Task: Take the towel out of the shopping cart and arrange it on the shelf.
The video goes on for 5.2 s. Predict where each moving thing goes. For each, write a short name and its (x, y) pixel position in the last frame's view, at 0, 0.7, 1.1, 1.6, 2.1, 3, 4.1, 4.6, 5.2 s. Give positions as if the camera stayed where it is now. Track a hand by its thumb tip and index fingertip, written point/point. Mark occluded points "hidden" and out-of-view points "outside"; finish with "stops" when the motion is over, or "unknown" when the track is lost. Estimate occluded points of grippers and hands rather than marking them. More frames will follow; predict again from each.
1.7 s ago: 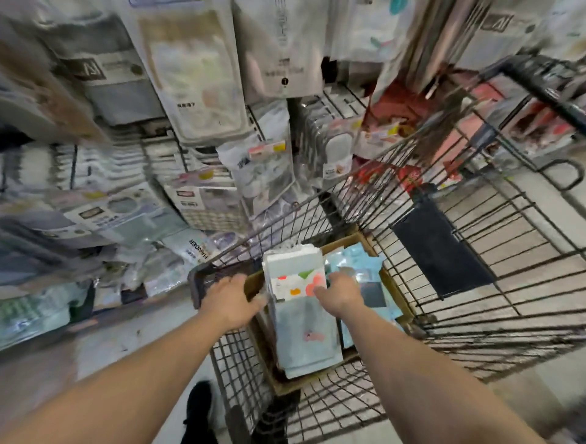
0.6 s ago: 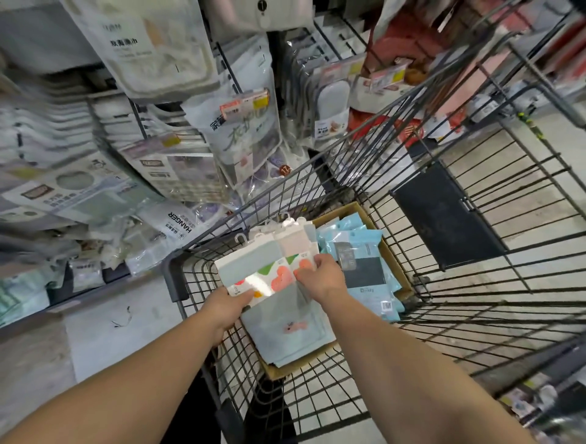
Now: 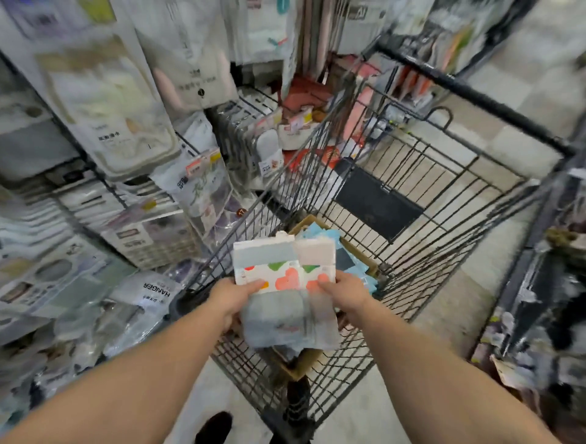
pale green towel with pink fish: (272, 291) (478, 255) hidden hidden hidden hidden hidden hidden hidden
pale pink towel with teal mushroom: (317, 293) outside hidden hidden hidden hidden hidden hidden hidden
left hand: (265, 284)/(261, 283) (494, 223)/(488, 205) unknown
right hand: (317, 276)/(317, 280) outside unknown

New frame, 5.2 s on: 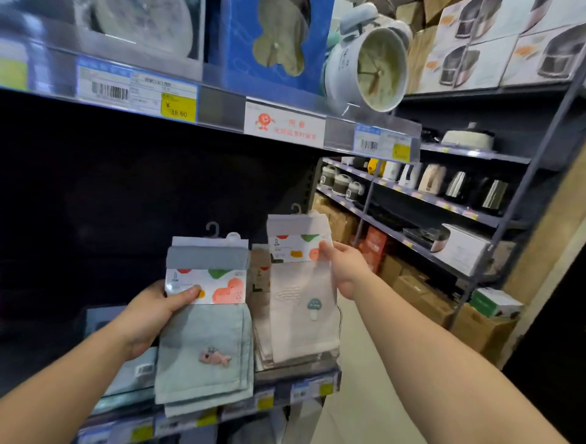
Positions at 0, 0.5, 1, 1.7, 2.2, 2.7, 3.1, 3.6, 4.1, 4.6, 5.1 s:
pale green towel with pink fish: (206, 324) (230, 330) (237, 334) (249, 321) (279, 280) (302, 267) (294, 287) (292, 291) (285, 303) hidden hidden
pale pink towel with teal mushroom: (303, 287) (290, 292) (285, 298) (284, 302) (327, 317) (327, 317) hidden hidden hidden hidden hidden
left hand: (201, 287)/(201, 282) (225, 303)/(209, 296) (237, 313)/(214, 306) (249, 302)/(225, 288) (263, 244)/(256, 240) (291, 299)/(291, 295) (292, 320)/(273, 313) (283, 323)/(269, 317) (225, 297)/(190, 283) outside unknown
right hand: (321, 242)/(314, 248) (304, 255)/(299, 259) (297, 266)/(297, 267) (299, 270)/(307, 264) (286, 249)/(280, 242) (300, 232)/(300, 231) (292, 261)/(298, 257) (296, 262)/(304, 257) (229, 255)/(237, 238) outside unknown

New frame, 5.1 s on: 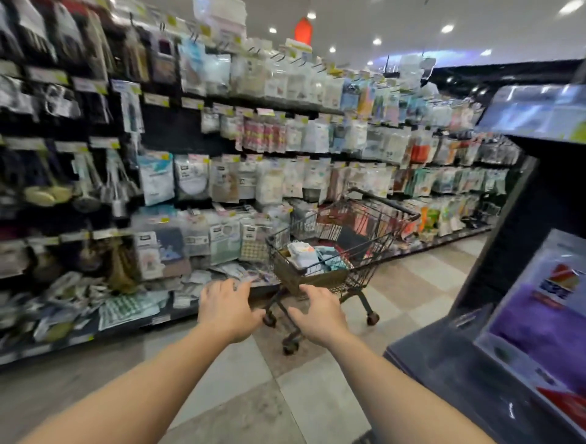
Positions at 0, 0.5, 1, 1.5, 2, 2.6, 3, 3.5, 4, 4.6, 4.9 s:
lavender towel with pink mushroom: (304, 255) (304, 255) (304, 255) (304, 255) (304, 255) (304, 255) (304, 254) (303, 253) (299, 253) (304, 234) (300, 216)
pale pink towel with teal mushroom: hidden hidden hidden hidden hidden hidden hidden (302, 243) (305, 245) (320, 240) (323, 226)
left hand: (267, 303)/(250, 278) (284, 251)/(268, 238) (299, 240)/(286, 231) (282, 221)/(274, 215) (283, 225)/(275, 220) (296, 239)/(286, 239) (297, 248)/(286, 251) (296, 249)/(293, 252) (292, 249)/(289, 254) (301, 231)/(302, 231) (303, 216)/(303, 216)
right hand: (289, 305)/(300, 283) (305, 255)/(312, 245) (313, 242)/(320, 236) (298, 226)/(306, 224) (300, 229)/(306, 228) (310, 242)/(314, 245) (307, 249)/(310, 251) (307, 246)/(309, 251) (307, 243)/(308, 248) (322, 239)/(322, 239) (328, 227)/(328, 225)

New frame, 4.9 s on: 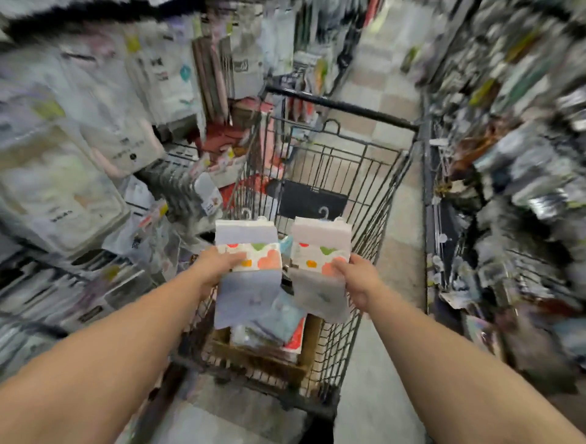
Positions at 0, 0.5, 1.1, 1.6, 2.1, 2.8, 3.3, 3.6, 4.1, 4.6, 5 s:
lavender towel with pink mushroom: (247, 273) (383, 262) hidden hidden hidden hidden hidden hidden hidden hidden hidden
pale pink towel with teal mushroom: (320, 269) (525, 331) hidden hidden hidden hidden hidden hidden hidden hidden hidden
left hand: (246, 258)/(246, 256) (387, 257)/(389, 244) unknown
right hand: (333, 265)/(329, 260) (566, 326)/(558, 314) unknown

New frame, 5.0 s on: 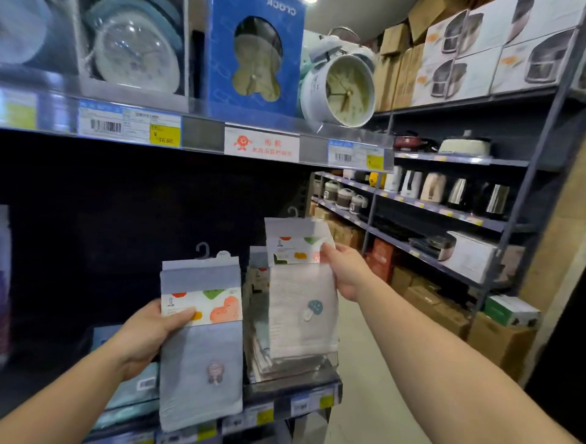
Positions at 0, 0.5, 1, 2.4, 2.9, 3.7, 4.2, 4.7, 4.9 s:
lavender towel with pink mushroom: (201, 341) (197, 356) (208, 359) (247, 281) (280, 278) (279, 301) (272, 299) (272, 299) hidden
pale pink towel with teal mushroom: (302, 287) (305, 290) (310, 292) (390, 305) (390, 305) (390, 305) hidden hidden hidden
left hand: (197, 309)/(198, 304) (198, 324)/(197, 319) (212, 328)/(212, 327) (268, 253)/(242, 252) (287, 305)/(282, 302) (284, 322)/(269, 323) (242, 309)/(208, 301) outside outside
right hand: (321, 247)/(313, 252) (302, 262)/(295, 265) (299, 268)/(299, 266) (287, 235)/(280, 236) (301, 239)/(298, 241) (297, 266)/(302, 266) (250, 269)/(254, 264) outside outside

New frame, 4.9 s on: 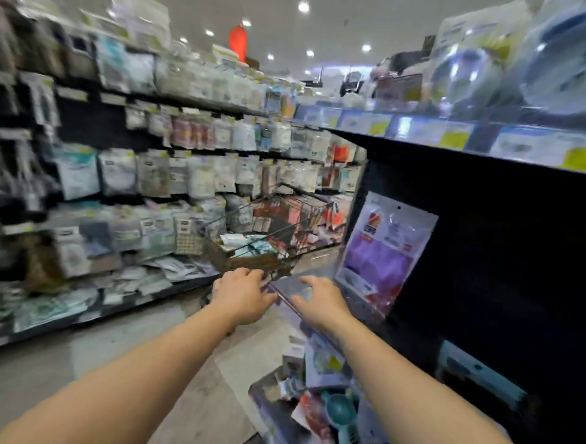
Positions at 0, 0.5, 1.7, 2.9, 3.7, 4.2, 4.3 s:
left hand: (276, 289)/(259, 268) (160, 256)/(148, 242) (202, 209)/(194, 204) (226, 222)/(219, 221) (227, 237)/(222, 240) (227, 239)/(226, 241) (225, 241)/(223, 242)
right hand: (285, 295)/(295, 279) (182, 259)/(194, 249) (214, 211)/(219, 209) (244, 225)/(246, 226) (238, 237)/(243, 238) (237, 235)/(237, 238) (239, 235)/(238, 238)

